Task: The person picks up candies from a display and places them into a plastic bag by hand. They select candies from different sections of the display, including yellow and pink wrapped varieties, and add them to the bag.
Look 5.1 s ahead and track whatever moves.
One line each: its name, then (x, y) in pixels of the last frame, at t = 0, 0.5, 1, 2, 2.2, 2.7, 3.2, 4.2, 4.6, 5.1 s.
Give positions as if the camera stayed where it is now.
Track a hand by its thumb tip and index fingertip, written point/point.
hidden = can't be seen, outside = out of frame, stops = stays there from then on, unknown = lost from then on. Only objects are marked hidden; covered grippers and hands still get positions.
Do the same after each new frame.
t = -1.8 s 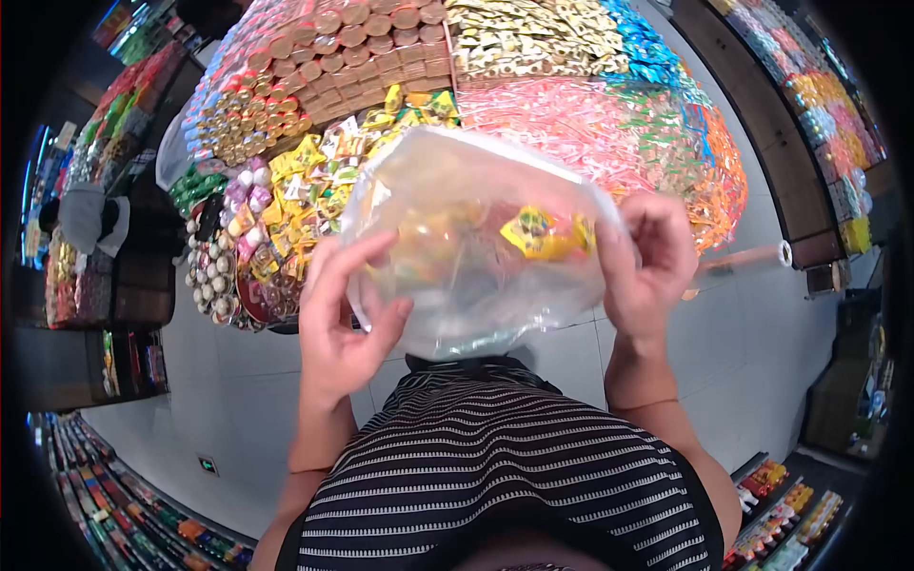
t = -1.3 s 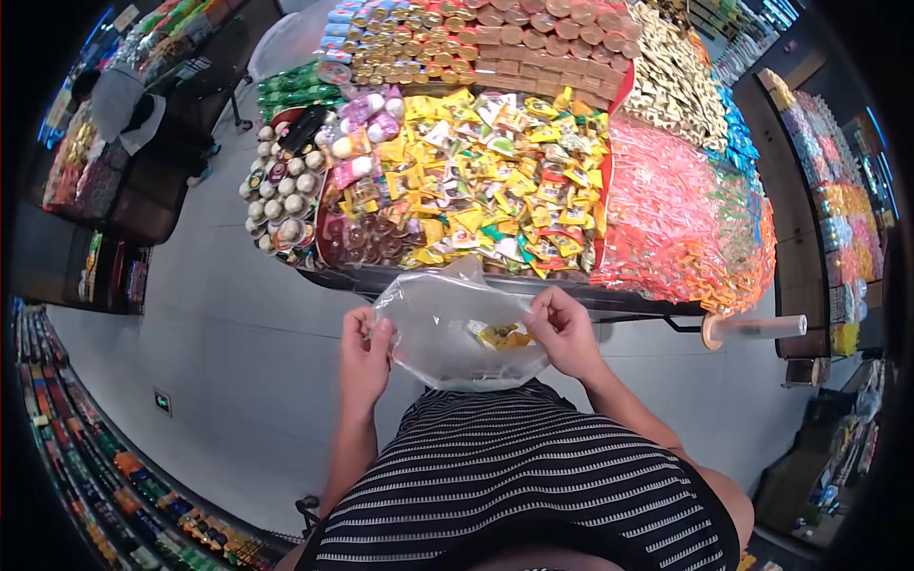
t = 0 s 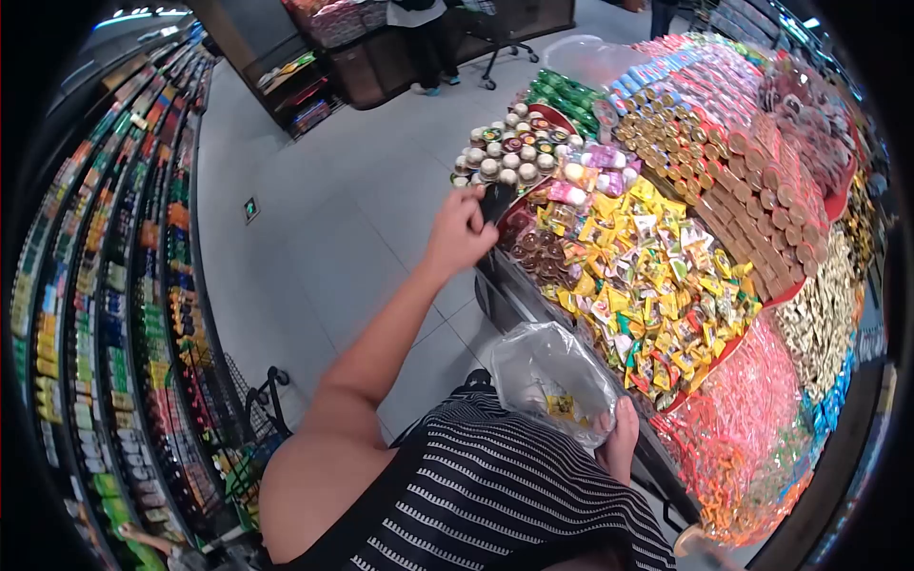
clear plastic bag: (553, 383) (549, 374) (591, 353) (571, 350) (561, 349) (531, 353) (504, 354) (498, 337) (453, 300) (406, 257)
left hand: (489, 227)/(472, 228) (438, 423)/(444, 410) (398, 403)/(404, 399) (426, 382)/(430, 379) (422, 375)/(424, 374) (480, 291)/(482, 306) (476, 304)/(474, 316) (484, 276)/(478, 300) (428, 253)/(420, 259) (423, 238)/(422, 226)
right hand: (621, 397)/(613, 409) (625, 375)/(618, 385) (668, 381)/(654, 394) (652, 372)/(638, 387) (642, 370)/(628, 383) (594, 364)/(583, 376) (561, 376)/(545, 380) (537, 363)/(556, 358) (514, 308)/(511, 301) (450, 246)/(445, 261)

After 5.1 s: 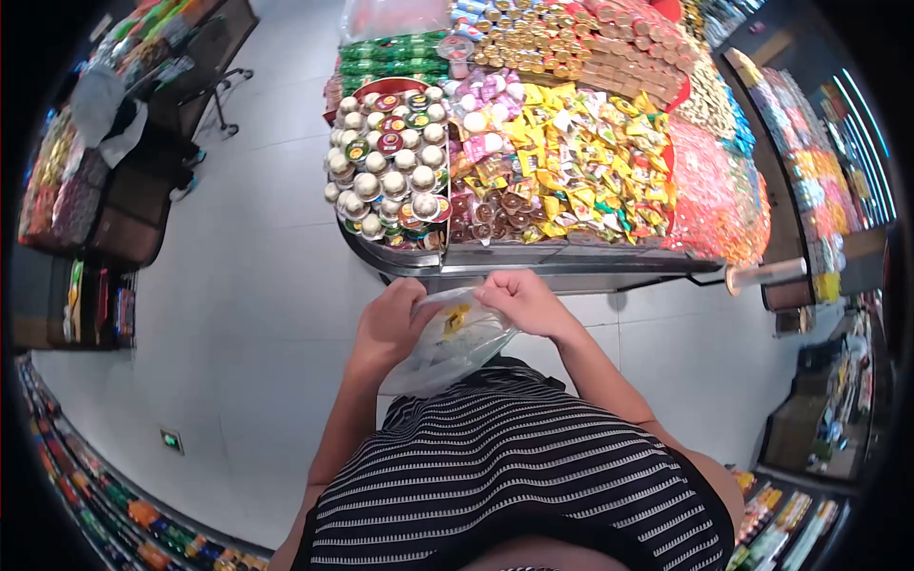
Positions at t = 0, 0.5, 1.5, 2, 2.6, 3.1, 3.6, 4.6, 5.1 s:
clear plastic bag: (447, 340) (522, 340) (676, 315) (665, 321) (634, 327) (620, 329) (637, 331) (655, 323) (645, 271)
left hand: (438, 308)/(419, 300) (547, 280)/(525, 287) (678, 263)/(659, 267) (679, 288)/(664, 286) (661, 295)/(640, 291) (596, 315)/(577, 313) (598, 333)/(568, 321) (620, 284)/(616, 296) (614, 231)/(612, 232)
right hand: (479, 288)/(485, 304) (571, 299)/(580, 305) (712, 296)/(703, 315) (693, 296)/(685, 301) (652, 296)/(649, 296) (650, 282)/(649, 292) (680, 283)/(675, 299) (701, 305)/(694, 316) (698, 266)/(691, 277)

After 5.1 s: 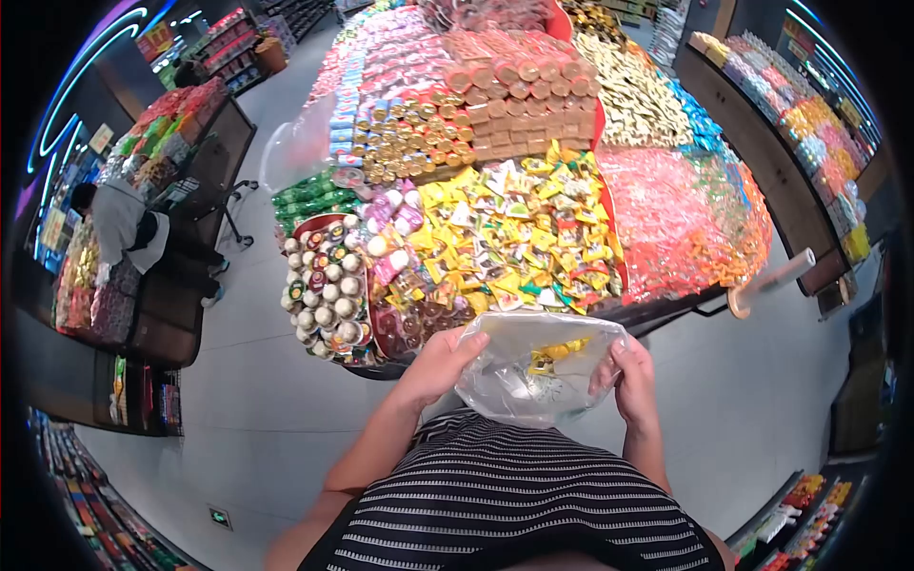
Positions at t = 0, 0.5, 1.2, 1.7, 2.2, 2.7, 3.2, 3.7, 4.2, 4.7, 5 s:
clear plastic bag: (537, 368) (478, 365) (491, 404) (488, 375) (503, 400) (541, 451) (647, 479) (806, 385) (797, 166) (724, 156) (734, 162)
left hand: (486, 337)/(499, 333) (424, 361)/(418, 347) (438, 415)/(427, 399) (399, 379)/(416, 347) (370, 383)/(393, 379) (447, 421)/(464, 414) (494, 418)/(493, 418) (527, 415)/(526, 417) (577, 365)/(578, 366) (630, 429)/(629, 427) (670, 362)/(668, 362)
right hand: (617, 342)/(609, 358) (557, 319)/(548, 349) (562, 362)/(552, 386) (575, 392)/(550, 402) (563, 464)/(535, 455) (596, 491)/(572, 487) (680, 502)/(662, 503) (854, 390)/(836, 404) (843, 134)/(834, 130) (757, 146)/(749, 149) (775, 157)/(768, 152)

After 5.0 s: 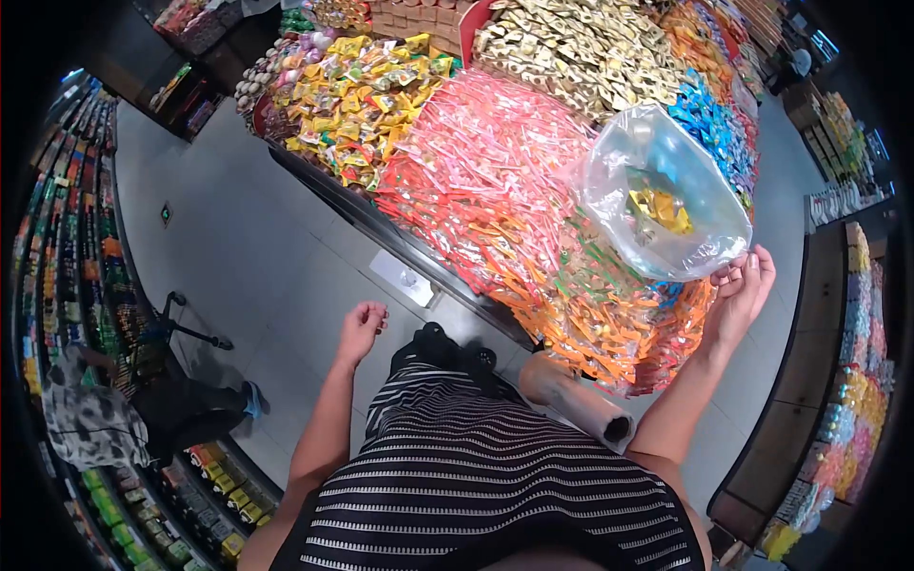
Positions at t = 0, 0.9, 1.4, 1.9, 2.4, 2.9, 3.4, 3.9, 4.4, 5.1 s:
clear plastic bag: (664, 196) (652, 221) (648, 227) (651, 225) (648, 220) (643, 213) stops
pink wrapped candy: hidden (419, 161) (437, 168) (646, 250) (644, 218) (641, 197) stops
pink wrapped candy: hidden hidden hidden hidden hidden hidden hidden (407, 149) (398, 143) (594, 204)
left hand: (380, 310)/(385, 310) (414, 160)/(416, 152) (423, 139)/(429, 141) (639, 226)/(648, 217) (639, 207)/(645, 194) (563, 247)/(578, 236) (405, 167)/(402, 150) (397, 145)/(398, 137) (382, 134)/(381, 130) (574, 194)/(580, 183)
right hand: (750, 256)/(748, 245) (679, 273)/(705, 249) (686, 282)/(710, 253) (684, 284)/(712, 255) (663, 286)/(697, 246) (661, 281)/(707, 245) (659, 299)/(685, 267) (660, 319)/(667, 304) (657, 317)/(661, 302) (637, 317)/(657, 293)

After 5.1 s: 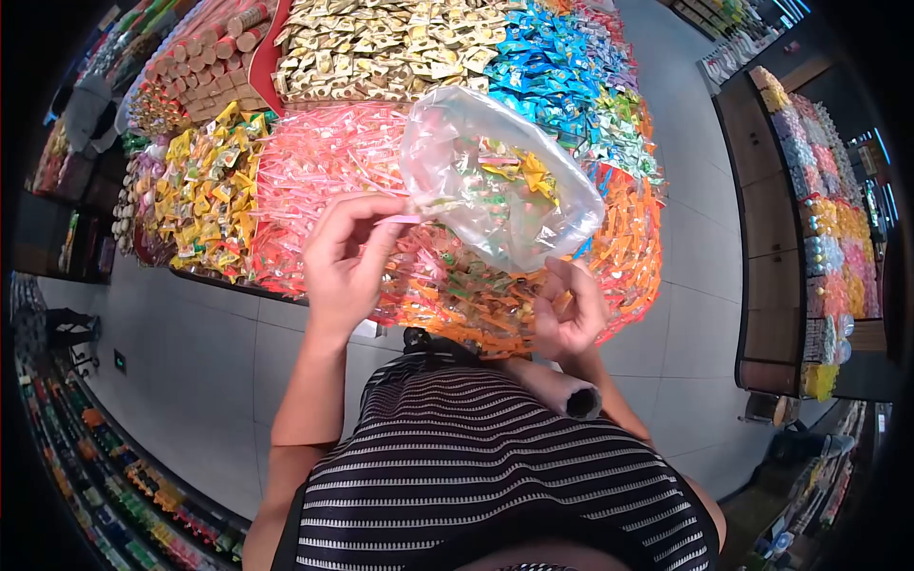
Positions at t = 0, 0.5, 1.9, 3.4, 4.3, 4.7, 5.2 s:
pink wrapped candy: hidden hidden hidden (271, 224) (249, 200) (505, 177) (508, 156)
left hand: (393, 217)/(394, 202) (501, 177)/(492, 152) (256, 245)/(253, 232) (253, 224)/(259, 213) (218, 213)/(215, 200) (484, 176)/(487, 157) (499, 182)/(515, 172)
right hand: (538, 298)/(547, 267) (538, 276)/(561, 224) (536, 278)/(546, 235) stops

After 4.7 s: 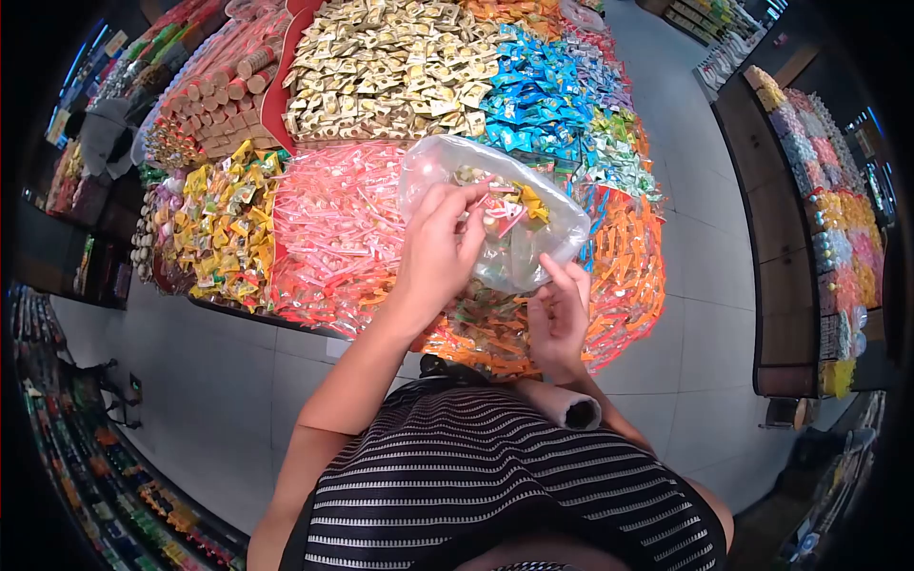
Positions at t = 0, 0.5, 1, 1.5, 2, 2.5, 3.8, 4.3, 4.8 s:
pink wrapped candy: (500, 208) (506, 187) hidden hidden hidden hidden hidden hidden hidden
pink wrapped candy: hidden hidden hidden hidden (290, 255) (273, 249) hidden hidden hidden
left hand: (481, 210)/(483, 191) (499, 213)/(513, 202) (297, 296)/(304, 287) (274, 267)/(269, 257) (287, 253)/(282, 248) (247, 245)/(247, 246) (480, 216)/(488, 192) (326, 289)/(329, 283) (272, 251)/(269, 236)
right hand: (532, 301)/(544, 259) (532, 300)/(543, 257) (527, 297)/(528, 263) (529, 301)/(532, 263) (527, 300)/(533, 261) (531, 299)/(546, 253) (525, 305)/(551, 247) (521, 302)/(519, 265) (525, 302)/(522, 266)

